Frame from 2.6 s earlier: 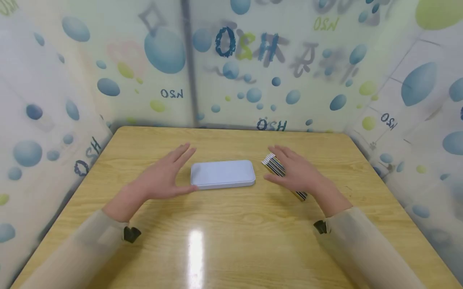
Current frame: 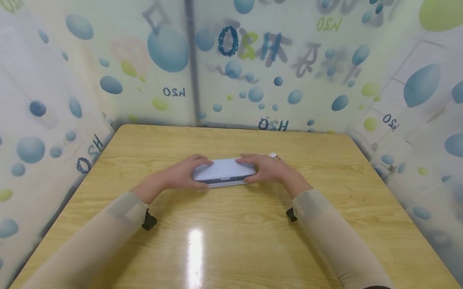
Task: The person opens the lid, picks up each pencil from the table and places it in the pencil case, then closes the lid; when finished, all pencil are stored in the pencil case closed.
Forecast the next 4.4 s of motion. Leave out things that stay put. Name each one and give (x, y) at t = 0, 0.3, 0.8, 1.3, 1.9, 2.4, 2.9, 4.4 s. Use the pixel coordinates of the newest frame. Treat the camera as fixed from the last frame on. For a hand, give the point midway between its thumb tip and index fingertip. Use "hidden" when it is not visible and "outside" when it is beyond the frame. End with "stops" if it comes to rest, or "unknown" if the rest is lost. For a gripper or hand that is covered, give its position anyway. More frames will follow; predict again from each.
pale blue pencil case: (224, 173) (223, 173) (223, 173) (222, 172) (222, 170) (221, 165) stops
left hand: (206, 175) (203, 173) (199, 171) (198, 163) (199, 155) (193, 143) (192, 144) (194, 167)
right hand: (236, 171) (241, 166) (250, 170) (246, 175) stops

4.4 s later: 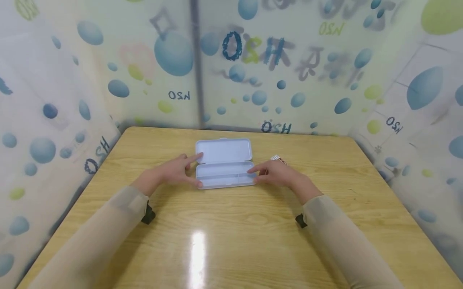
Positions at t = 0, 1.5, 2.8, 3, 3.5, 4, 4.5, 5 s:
red striped pencil: hidden (299, 174) (298, 174) (299, 175) (300, 172) (304, 171) (307, 172) (304, 162)
right hand: (247, 178) (289, 167) (292, 171) (292, 171) (295, 170) (299, 171) (300, 171) (298, 162)

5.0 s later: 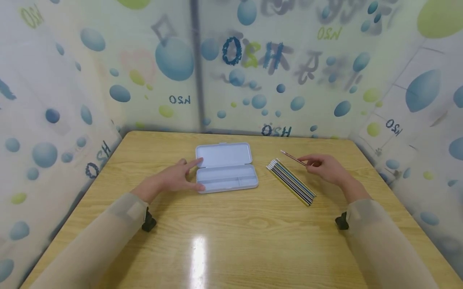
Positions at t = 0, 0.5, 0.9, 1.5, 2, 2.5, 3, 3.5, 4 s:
red striped pencil: (305, 165) (280, 161) (257, 164) (236, 170) (229, 174) stops
right hand: (299, 164) (277, 163) (254, 165) (234, 170) (227, 173) (221, 174) (236, 169) (278, 169) (293, 173)

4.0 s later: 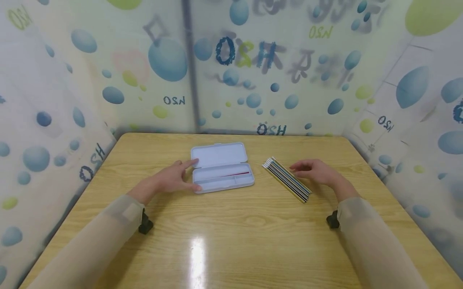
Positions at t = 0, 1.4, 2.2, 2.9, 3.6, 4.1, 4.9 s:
yellow striped pencil: (292, 175) (296, 174) (296, 171) (298, 170) (276, 160) (244, 163) (225, 173)
right hand: (289, 171) (290, 171) (291, 170) (292, 169) (272, 160) (242, 163) (221, 173)

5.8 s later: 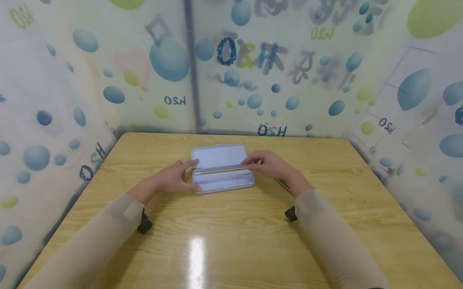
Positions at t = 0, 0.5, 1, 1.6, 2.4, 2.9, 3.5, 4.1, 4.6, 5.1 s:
teal striped pencil: hidden (292, 177) (292, 177) (292, 177) (292, 177) (293, 175) (295, 173) (296, 165) (288, 162) (266, 162)
right hand: (241, 166) (277, 167) (285, 171) (285, 172) (285, 172) (287, 171) (288, 171) (289, 165) (282, 161) (259, 162)

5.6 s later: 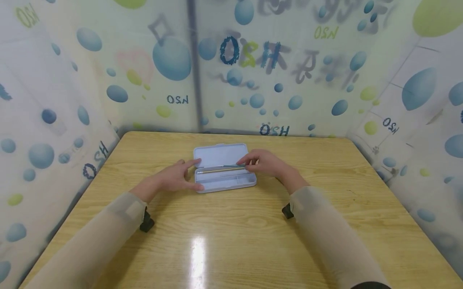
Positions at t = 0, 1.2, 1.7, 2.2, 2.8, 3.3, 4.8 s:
teal striped pencil: (239, 166) (226, 175) stops
right hand: (238, 166) (220, 171) (248, 168) (281, 170) (286, 173) (286, 175) (290, 171)

